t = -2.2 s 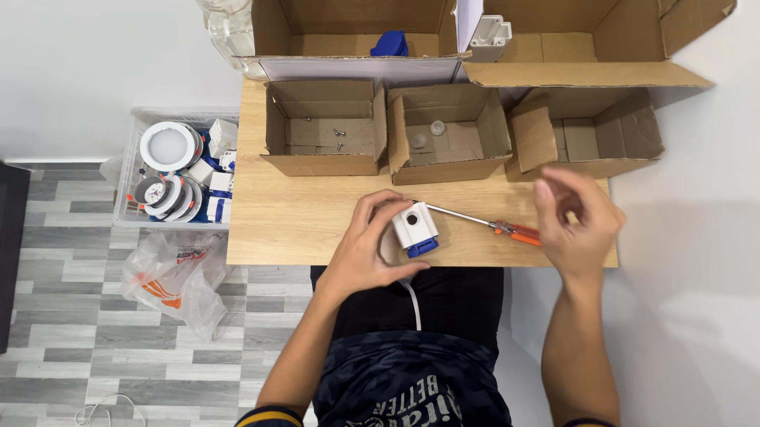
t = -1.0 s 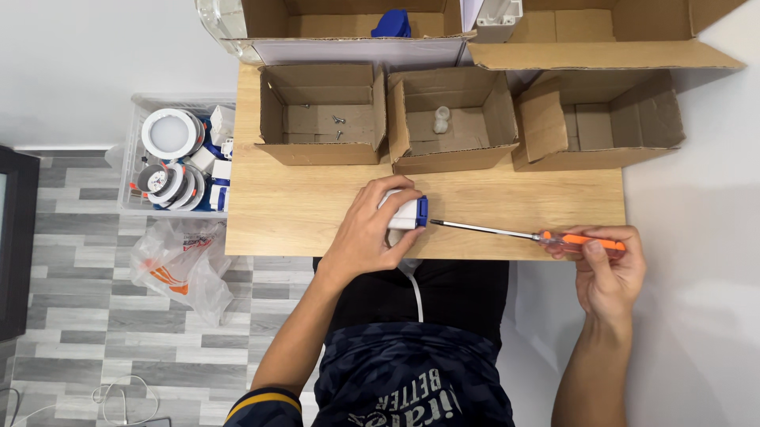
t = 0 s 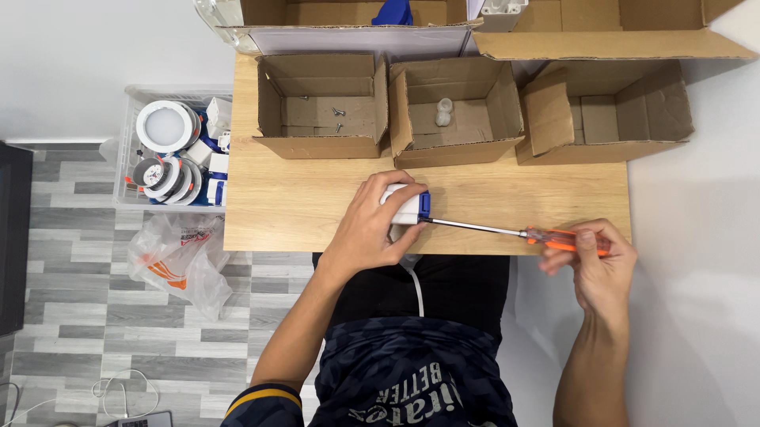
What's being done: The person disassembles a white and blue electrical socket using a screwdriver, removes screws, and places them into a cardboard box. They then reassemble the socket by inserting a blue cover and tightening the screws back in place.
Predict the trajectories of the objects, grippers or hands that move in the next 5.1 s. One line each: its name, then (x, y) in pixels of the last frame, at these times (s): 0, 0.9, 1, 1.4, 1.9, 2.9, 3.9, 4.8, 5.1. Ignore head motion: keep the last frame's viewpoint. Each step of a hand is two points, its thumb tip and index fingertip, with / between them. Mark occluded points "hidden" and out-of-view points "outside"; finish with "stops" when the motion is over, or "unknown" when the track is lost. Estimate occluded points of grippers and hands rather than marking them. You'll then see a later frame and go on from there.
right hand: (582, 227)/(571, 240) (557, 241)/(566, 238) (550, 249)/(568, 215) (563, 227)/(564, 220) (551, 236)/(564, 202) (577, 215)/(557, 224) (570, 231)/(570, 221) (577, 236)/(580, 223) (570, 246)/(587, 224)

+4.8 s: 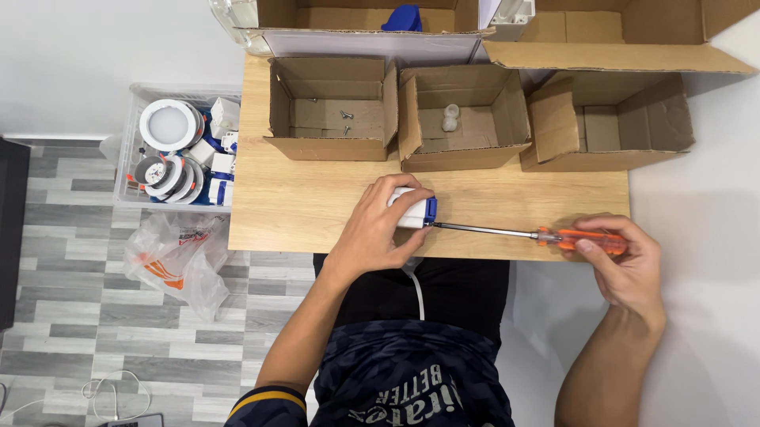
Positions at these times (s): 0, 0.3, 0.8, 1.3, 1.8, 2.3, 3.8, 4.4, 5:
orange-handled screwdriver: (531, 235) (529, 231) (530, 236) (528, 236) (529, 232) (533, 236) (572, 203) (549, 230) (537, 237)
small metal screw: (432, 224) (432, 224) (432, 226) (431, 225) (433, 225) (433, 225) (327, 116) stops
left hand: (427, 227)/(430, 194) (428, 228)/(429, 193) (428, 227)/(430, 193) (427, 227)/(429, 193) (428, 227)/(430, 194) (427, 227)/(429, 193) (431, 244)/(429, 182) (439, 240)/(432, 199) (440, 243)/(432, 213)
right hand: (579, 242)/(582, 229) (572, 252)/(589, 230) (574, 245)/(576, 232) (579, 230)/(568, 225) (568, 253)/(589, 231) (571, 254)/(584, 244) (642, 228)/(625, 220) (624, 234)/(612, 234) (603, 236)/(595, 238)

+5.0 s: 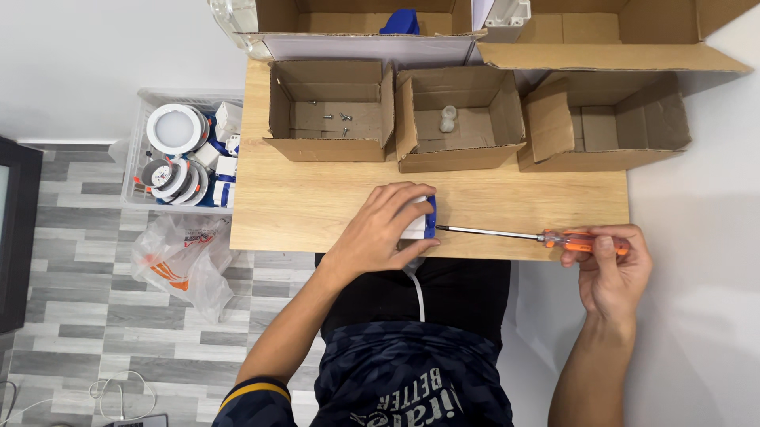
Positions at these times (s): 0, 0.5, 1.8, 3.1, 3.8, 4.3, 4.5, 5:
right hand: (601, 236)/(594, 238) (593, 233)/(587, 235) (567, 250)/(579, 244) (567, 248)/(572, 233) (577, 240)/(573, 233) (587, 237)/(564, 226) (580, 243)/(572, 241) (564, 254)/(574, 223)

